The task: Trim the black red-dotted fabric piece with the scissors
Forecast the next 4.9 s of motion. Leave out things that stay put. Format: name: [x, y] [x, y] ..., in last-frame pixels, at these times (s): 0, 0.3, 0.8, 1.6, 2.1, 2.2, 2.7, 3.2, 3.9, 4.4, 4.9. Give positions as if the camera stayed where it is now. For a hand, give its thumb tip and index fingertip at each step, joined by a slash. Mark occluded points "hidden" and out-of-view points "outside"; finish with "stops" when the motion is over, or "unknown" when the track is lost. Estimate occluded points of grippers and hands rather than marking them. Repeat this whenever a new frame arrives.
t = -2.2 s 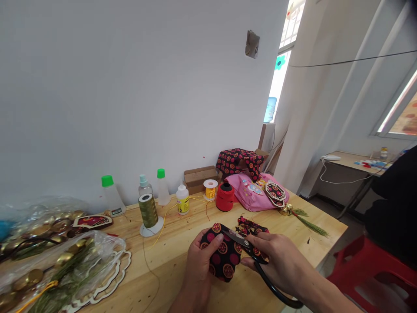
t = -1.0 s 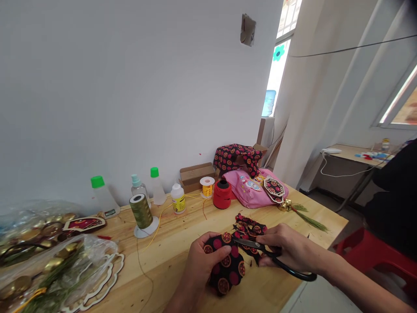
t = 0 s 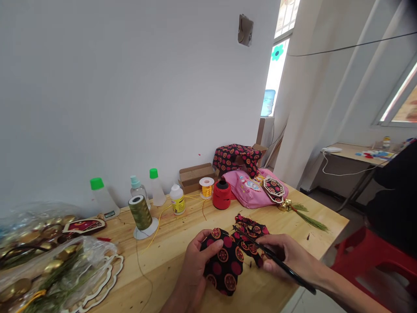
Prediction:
black-handled scissors: [277, 262] [267, 258] [261, 260] [271, 255] [270, 256] [269, 256] [266, 258] [273, 247] [265, 260] [266, 262] [261, 265]
left hand: [223, 239]/[217, 234] [224, 240]/[219, 235] [225, 239]/[220, 236] [225, 239]/[219, 235] [222, 238]/[217, 236] [222, 239]/[218, 236] [228, 244]/[224, 238] [228, 245]/[223, 239] [229, 245]/[224, 241] [228, 242]/[221, 240] [225, 238]/[218, 236]
right hand: [261, 264]/[259, 263] [255, 271]/[253, 251] [249, 265]/[252, 251] [253, 258]/[261, 260] [260, 277]/[253, 251] [259, 278]/[253, 252] [258, 251]/[255, 250] [257, 246]/[259, 254] [259, 258]/[252, 259] [267, 262]/[259, 257] [270, 268]/[259, 260]

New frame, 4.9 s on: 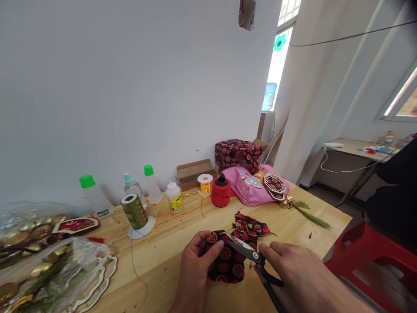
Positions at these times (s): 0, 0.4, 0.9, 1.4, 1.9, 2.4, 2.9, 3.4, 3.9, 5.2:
black red-dotted fabric piece: [225, 258] [225, 259] [226, 261] [229, 267] [226, 266] [228, 266] [229, 269] [229, 271] [228, 273] [227, 269]
black-handled scissors: [262, 267] [259, 265] [262, 266] [271, 268] [278, 259] [274, 266] [271, 263] [270, 263] [273, 262] [275, 267]
left hand: [223, 239]/[217, 237] [223, 239]/[217, 236] [225, 242]/[219, 237] [229, 245]/[223, 240] [228, 245]/[223, 237] [230, 245]/[223, 238] [231, 247]/[225, 240] [231, 247]/[225, 240] [233, 249]/[226, 240] [231, 248]/[222, 238]
right hand: [272, 270]/[260, 261] [264, 266]/[257, 261] [272, 269]/[262, 267] [281, 266]/[269, 269] [269, 274]/[271, 267] [266, 268]/[264, 262] [263, 262]/[263, 260] [264, 259]/[266, 260] [265, 257]/[266, 253] [267, 269]/[271, 267]

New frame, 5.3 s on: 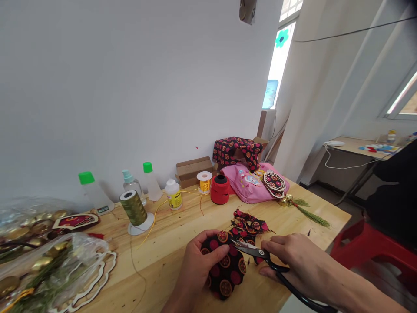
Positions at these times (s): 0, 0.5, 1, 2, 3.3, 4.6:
black red-dotted fabric piece: [225, 264] [225, 266] [224, 267] [225, 257] [199, 246] [222, 255]
black-handled scissors: [272, 264] [272, 264] [273, 261] [281, 253] [254, 253] [269, 276]
left hand: [229, 245]/[221, 235] [230, 246]/[221, 236] [231, 249]/[223, 238] [227, 242]/[220, 238] [207, 249]/[221, 232] [226, 242]/[220, 239]
right hand: [263, 263]/[268, 263] [266, 259]/[266, 259] [265, 255]/[270, 257] [260, 257]/[259, 249] [259, 259]/[241, 236] [256, 277]/[261, 271]

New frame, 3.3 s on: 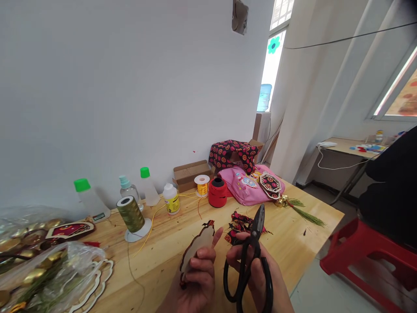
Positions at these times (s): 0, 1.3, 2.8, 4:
black red-dotted fabric piece: [197, 250] [221, 258] [222, 261] [220, 262]
black-handled scissors: [251, 254] [267, 277] [269, 275] [282, 265]
left hand: [205, 253]/[219, 235] [224, 244]/[219, 242] stops
right hand: [256, 259]/[238, 238] [254, 279]/[259, 272] [260, 274]/[262, 268] [271, 287]/[272, 271]

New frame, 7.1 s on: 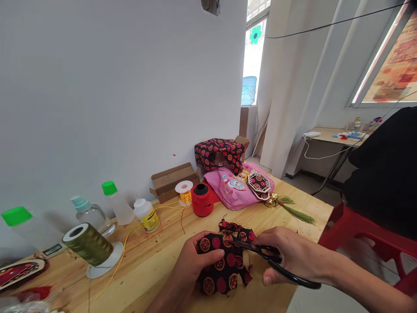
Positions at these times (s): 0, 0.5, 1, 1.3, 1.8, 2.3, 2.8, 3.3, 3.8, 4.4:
black red-dotted fabric piece: [222, 264] [220, 264] [219, 266] [221, 267] [221, 270] [221, 271] [220, 271] [221, 268] [212, 253] [221, 266]
black-handled scissors: [270, 258] [273, 267] [274, 271] [269, 272] [264, 268] [265, 266] [270, 263] [283, 263] [294, 274] [276, 275]
left hand: [226, 251]/[221, 240] [226, 250]/[219, 240] [223, 247]/[218, 241] [224, 250]/[219, 242] [229, 253]/[223, 250] [231, 256]/[225, 250] [228, 254]/[222, 243] [225, 251]/[221, 245] [220, 251]/[217, 247] [222, 248]/[216, 234]
right hand: [260, 284]/[263, 263] [262, 296]/[268, 272] [260, 299]/[265, 269] [254, 297]/[259, 266] [249, 282]/[254, 263] [251, 281]/[253, 259] [260, 292]/[264, 269] [273, 292]/[272, 266] [282, 287]/[269, 264] [265, 282]/[268, 270]

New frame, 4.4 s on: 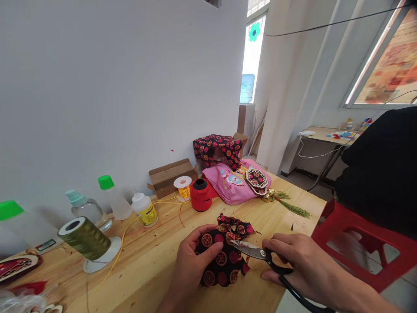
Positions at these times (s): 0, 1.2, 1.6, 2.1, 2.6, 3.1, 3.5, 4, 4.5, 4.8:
black-handled scissors: [274, 264] [270, 261] [271, 257] [282, 261] [273, 265] [273, 262] [273, 261] [282, 261] [264, 264] [262, 263]
left hand: [222, 240]/[215, 227] [224, 242]/[218, 231] stops
right hand: [263, 271]/[265, 260] [260, 259]/[266, 260] [262, 258]/[266, 252] [272, 283]/[273, 263] [260, 269]/[269, 263] [264, 264]/[271, 259] [263, 261]/[272, 259] [276, 289]/[265, 256] [253, 259]/[255, 258] [255, 256]/[255, 257]

